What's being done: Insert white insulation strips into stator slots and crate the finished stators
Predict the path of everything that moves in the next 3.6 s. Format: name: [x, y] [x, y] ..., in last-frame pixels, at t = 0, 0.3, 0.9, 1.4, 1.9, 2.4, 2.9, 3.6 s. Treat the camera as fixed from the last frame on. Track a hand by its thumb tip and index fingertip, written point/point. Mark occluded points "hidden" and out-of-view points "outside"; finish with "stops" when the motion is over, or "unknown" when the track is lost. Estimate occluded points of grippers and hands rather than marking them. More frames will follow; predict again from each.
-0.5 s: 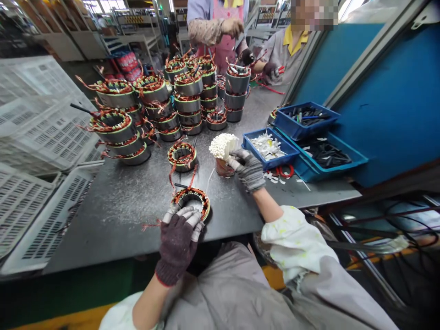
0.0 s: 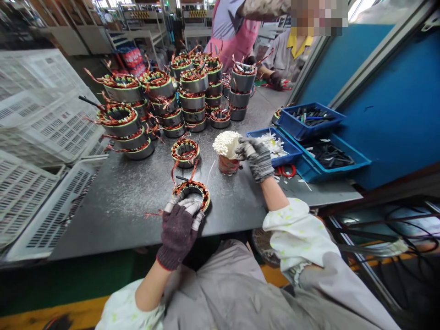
white insulation strip: hidden [244, 146] [220, 203] [204, 213] [209, 210] [210, 213] [209, 211] hidden
left hand: [198, 212]/[201, 206] [197, 213]/[201, 205] [199, 215]/[203, 206] [198, 210]/[197, 200] [203, 213]/[206, 204] [204, 216]/[208, 204] stops
right hand: [243, 139]/[242, 142] [257, 128]/[254, 133] [243, 233]/[230, 236] [216, 223]/[207, 224] [207, 213]/[212, 212] stops

